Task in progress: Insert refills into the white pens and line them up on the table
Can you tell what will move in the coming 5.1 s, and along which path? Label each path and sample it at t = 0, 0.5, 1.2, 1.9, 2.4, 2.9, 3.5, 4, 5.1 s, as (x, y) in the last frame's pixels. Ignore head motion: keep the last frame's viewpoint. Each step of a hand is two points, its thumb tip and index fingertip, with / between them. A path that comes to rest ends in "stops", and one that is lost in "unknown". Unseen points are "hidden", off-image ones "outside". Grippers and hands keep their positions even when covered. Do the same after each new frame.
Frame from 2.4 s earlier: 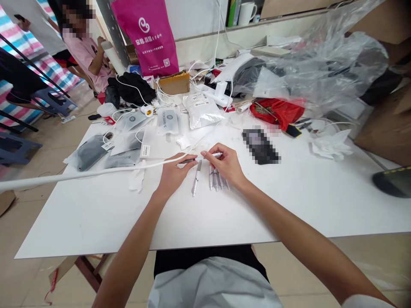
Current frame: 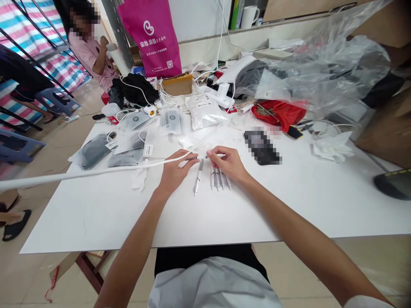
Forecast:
white pen with grey grip: (207, 157) (206, 155) (218, 148) (238, 151) (249, 144) (226, 170) (227, 173) stops
white pen with grey grip: (198, 177) (198, 177) (198, 177) (198, 177) (200, 180) (195, 176) (187, 178) (226, 174) (232, 153)
grey pen grip section: (201, 165) hidden hidden hidden (198, 165) (196, 163) (199, 161) (217, 166) hidden
left hand: (198, 159)/(198, 156) (205, 162)/(200, 162) (209, 165)/(206, 164) (204, 163)/(204, 161) (199, 169)/(202, 163) (198, 169)/(198, 160) (202, 169)/(200, 166) (213, 168)/(212, 167) (199, 156)/(201, 155)
right hand: (205, 153)/(207, 158) (207, 153)/(214, 150) (221, 138)/(222, 142) (256, 126)/(248, 150) (248, 142)/(238, 143) (230, 179)/(226, 164) (238, 173)/(233, 166) (236, 170)/(230, 165) (244, 131)/(243, 151)

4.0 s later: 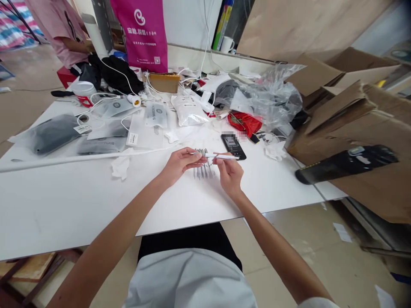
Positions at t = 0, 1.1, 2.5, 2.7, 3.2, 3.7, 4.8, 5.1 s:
white pen with grey grip: (217, 157) (216, 146) (205, 138) (203, 139) (198, 137) (195, 139) (211, 127) (213, 128)
grey pen grip section: (204, 156) hidden (189, 150) (188, 150) (187, 153) (186, 156) stops
left hand: (202, 156)/(199, 157) (187, 148)/(188, 148) (195, 152)/(189, 146) (192, 149)/(190, 151) (194, 149)/(190, 155) (190, 147)/(191, 159) (189, 149)/(192, 154) (187, 147)/(192, 152)
right hand: (219, 160)/(214, 157) (224, 132)/(222, 148) (199, 140)/(204, 136) (200, 141)/(201, 140) (198, 142)/(198, 136) (192, 150)/(194, 148) (205, 136)/(206, 136) (209, 134)/(210, 136)

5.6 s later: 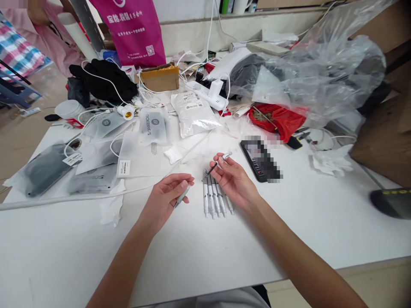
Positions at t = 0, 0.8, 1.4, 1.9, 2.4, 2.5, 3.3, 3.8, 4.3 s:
white pen with grey grip: (221, 159) (220, 160) (220, 160) (221, 160) (225, 159) (226, 159) (229, 157) (221, 161) (220, 162)
grey pen grip section: (182, 196) (181, 191) (179, 189) (181, 187) (186, 197) (186, 197) (186, 199) (187, 207) hidden
left hand: (189, 181)/(189, 178) (186, 176)/(186, 177) (184, 173)/(185, 176) (178, 171)/(184, 177) (190, 179)/(201, 184) (191, 179)/(202, 184) (197, 184)/(202, 190) (200, 187)/(207, 192) (200, 189)/(206, 195)
right hand: (218, 158)/(220, 157) (218, 159)/(219, 158) (218, 158)/(219, 159) (218, 159)/(219, 159) (218, 160)/(222, 158) (218, 161)/(223, 158) (219, 162)/(221, 151) (211, 170)/(210, 155) (211, 170)/(212, 162)

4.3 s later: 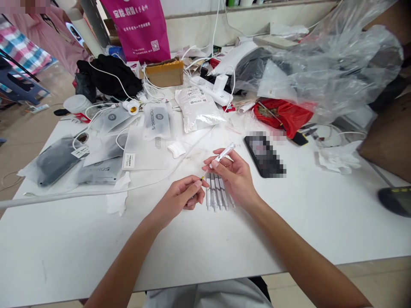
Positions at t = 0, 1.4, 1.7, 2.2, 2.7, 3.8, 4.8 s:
white pen with grey grip: (223, 155) (211, 172) (206, 184) (205, 180) (206, 171) (201, 180) (197, 181)
left hand: (203, 181)/(209, 188) (194, 175)/(190, 167) (195, 175)/(191, 169) (193, 173)/(192, 169) (190, 171)/(187, 166) (192, 170)/(193, 168) (195, 174)/(193, 166)
right hand: (213, 162)/(215, 155) (199, 177)/(198, 172) (202, 184)/(191, 176) (203, 180)/(192, 176) (208, 163)/(207, 172) (199, 176)/(202, 189) (193, 182)/(194, 176)

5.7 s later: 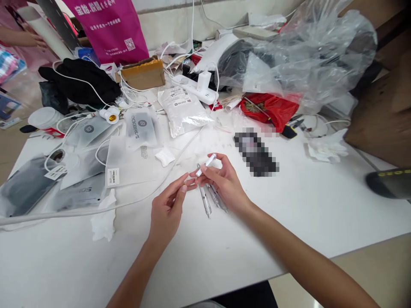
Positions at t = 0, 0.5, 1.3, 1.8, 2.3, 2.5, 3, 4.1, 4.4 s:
white pen with grey grip: (205, 165) (204, 171) (199, 175) (193, 179) (195, 179) (197, 181) (196, 181) (196, 184) (198, 181)
grey pen grip section: hidden hidden hidden hidden (177, 192) (176, 192) (183, 195) (185, 198) (188, 197)
left hand: (188, 185)/(188, 174) (191, 190)/(191, 175) (194, 191)/(193, 183) (190, 194)/(193, 174) (189, 188)/(189, 184) (190, 187)/(189, 183) (194, 192)/(191, 185) (197, 195)/(193, 190) (197, 194)/(196, 192)
right hand: (202, 165)/(208, 159) (199, 173)/(205, 163) (194, 180)/(203, 161) (195, 178)/(193, 165) (195, 178)/(203, 173) (196, 178)/(209, 177) (197, 183)/(204, 176) (198, 186)/(199, 171) (200, 185)/(196, 167)

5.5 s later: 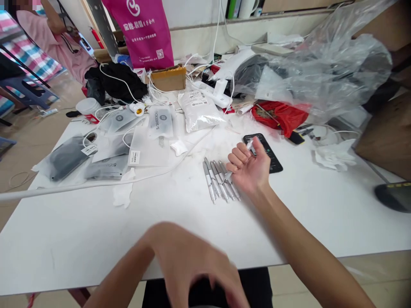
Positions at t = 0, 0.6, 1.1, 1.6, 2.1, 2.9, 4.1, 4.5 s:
white pen with grey grip: (232, 183) (232, 183) (232, 183) (232, 183) (232, 183) (220, 187) (219, 180) (220, 181)
white pen with grey grip: (241, 160) (243, 161) (244, 163) (231, 146) (233, 184) (223, 191) (222, 179) (222, 178)
grey pen grip section: (228, 175) (231, 176) (231, 174) (212, 150) (225, 171) (222, 175) (219, 164) (218, 162)
bunch of white pens: (218, 181) (218, 181) (218, 181) (218, 181) (215, 183) (209, 190) (207, 185) (209, 185)
right hand: (253, 133)/(251, 157) (254, 138)/(253, 158) (255, 140)/(255, 158) (245, 135)/(232, 143) (234, 203)/(232, 179) (230, 215)/(223, 188) (219, 208)/(211, 171) (219, 206)/(211, 170)

